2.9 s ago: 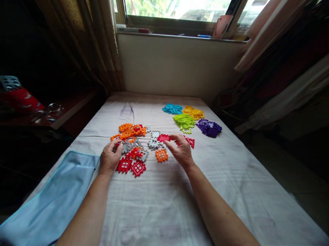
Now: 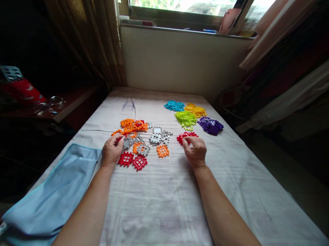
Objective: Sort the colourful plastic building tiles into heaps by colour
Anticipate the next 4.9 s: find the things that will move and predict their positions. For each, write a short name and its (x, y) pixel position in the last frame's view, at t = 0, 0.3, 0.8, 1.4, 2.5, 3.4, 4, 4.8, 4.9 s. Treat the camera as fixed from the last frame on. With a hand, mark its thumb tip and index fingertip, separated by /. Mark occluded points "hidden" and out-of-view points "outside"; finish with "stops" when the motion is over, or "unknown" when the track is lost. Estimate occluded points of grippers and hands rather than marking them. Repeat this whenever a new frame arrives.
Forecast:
red window tile: (140, 162) (140, 162) (141, 160) (189, 138) hidden hidden hidden hidden hidden
red window tile: (126, 159) (126, 159) (126, 159) (126, 159) (124, 160) (189, 136) hidden hidden hidden
left hand: (122, 139)/(123, 137) (121, 139)/(123, 137) (121, 139)/(123, 137) (121, 139)/(122, 137) (113, 136)/(113, 134) (114, 137)/(114, 134) (118, 137)/(118, 134) stops
right hand: (184, 140)/(182, 142) (142, 166)/(145, 160) (140, 167)/(144, 159) (189, 139)/(193, 137) (125, 168)/(127, 161) (187, 138)/(193, 135) (155, 137)/(153, 131) (138, 128)/(137, 124) (137, 128)/(137, 126)

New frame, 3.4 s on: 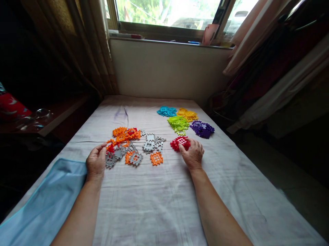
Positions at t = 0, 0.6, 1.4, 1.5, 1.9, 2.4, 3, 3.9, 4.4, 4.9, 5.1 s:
red open frame tile: (132, 131) (132, 131) (130, 134) (128, 134) (144, 127) (183, 139) hidden hidden hidden hidden hidden
red triangular tile: (112, 147) (112, 147) (112, 147) (112, 147) (112, 147) (112, 147) (112, 153) (159, 144) (180, 139) hidden hidden
red square frame tile: hidden hidden hidden hidden hidden hidden hidden (115, 149) (117, 147) (130, 146) (138, 148)
left hand: (106, 147)/(106, 144) (110, 147)/(110, 144) (110, 145)/(111, 144) (109, 145)/(111, 144) (110, 145)/(110, 144) (111, 146)/(111, 144) (106, 145)/(107, 144) (112, 152)/(114, 149) (115, 151)/(115, 151) (128, 153)/(129, 151) (135, 155)/(137, 152)
right hand: (181, 144)/(186, 139) (148, 144)/(146, 138) (131, 136)/(130, 132) (130, 136)/(130, 134) (148, 127)/(147, 127) (190, 135)/(189, 138) (126, 152)/(120, 149) unknown

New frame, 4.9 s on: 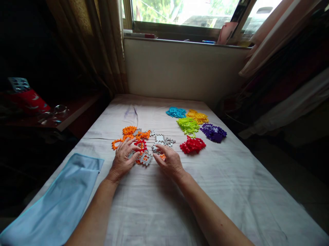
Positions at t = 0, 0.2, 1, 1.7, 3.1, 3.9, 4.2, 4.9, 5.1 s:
red square frame tile: (141, 146) (149, 148) hidden hidden hidden hidden hidden hidden hidden
heap of red tiles: (193, 146) (193, 146) (187, 144) (207, 148) (224, 152) stops
orange window tile: (161, 157) (161, 157) (161, 157) (161, 157) (144, 151) (142, 153) stops
grey triangular tile: hidden hidden hidden hidden (163, 136) (166, 127) stops
left hand: (139, 152)/(140, 151) (146, 156)/(147, 152) (143, 154)/(144, 144) (142, 154)/(143, 145) (142, 149)/(144, 142) (114, 126)/(116, 126) (115, 126)/(117, 126) stops
right hand: (156, 154)/(154, 147) (152, 151)/(150, 145) (180, 147)/(183, 139) (201, 152)/(203, 148) (165, 137)/(164, 135) (169, 132)/(170, 131) (170, 131)/(170, 130) (151, 147)/(153, 139) (154, 141)/(156, 136)

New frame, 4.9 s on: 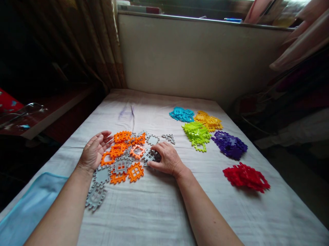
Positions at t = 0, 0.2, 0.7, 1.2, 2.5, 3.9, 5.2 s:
grey window tile: (151, 154) (152, 151) (175, 140) (175, 140) hidden hidden hidden
grey triangular tile: (164, 165) (164, 165) (164, 165) (164, 165) (170, 139) hidden hidden
grey solid square tile: (150, 163) (150, 163) (150, 163) (150, 163) (150, 163) (179, 145) hidden
grey window tile: (121, 166) (121, 166) (121, 166) (121, 166) (121, 166) (121, 166) (175, 144)
right hand: (148, 164)/(151, 152) (152, 156)/(155, 148) (173, 142)/(178, 139) (167, 158)/(169, 157) (168, 142)/(172, 141) (178, 148)/(182, 142) (171, 146)/(176, 140)

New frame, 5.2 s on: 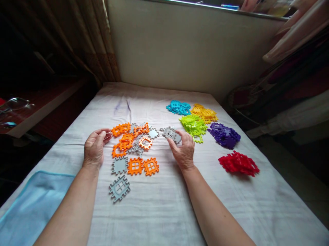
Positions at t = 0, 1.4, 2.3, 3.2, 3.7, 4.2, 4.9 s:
grey arched window tile: (119, 188) (119, 189) (174, 136) hidden hidden hidden hidden
grey solid square tile: (120, 165) (120, 165) (120, 165) (120, 165) (119, 167) (160, 135) (166, 141)
right hand: (169, 139)/(174, 132) (125, 193)/(123, 183) (169, 138)/(175, 133) (160, 145)/(160, 140) (120, 177)/(123, 166) (153, 145)/(157, 141) (161, 144)/(162, 142)

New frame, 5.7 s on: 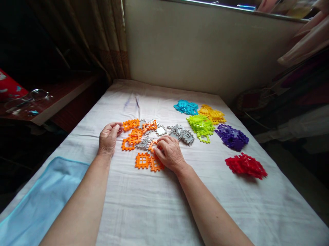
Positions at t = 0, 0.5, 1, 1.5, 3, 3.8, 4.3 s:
orange square frame tile: (154, 147) (149, 165) stops
small grey tile: (143, 144) (143, 144) (147, 144) (192, 136) hidden hidden hidden
grey solid square tile: (161, 131) (161, 131) (161, 131) (161, 131) (160, 139) (182, 131) (182, 130)
right hand: (155, 147)/(157, 149) (155, 148)/(150, 141) (154, 149)/(153, 148) (185, 132)/(186, 134) (161, 143)/(161, 133) (178, 131)/(179, 127) (155, 144)/(156, 143)

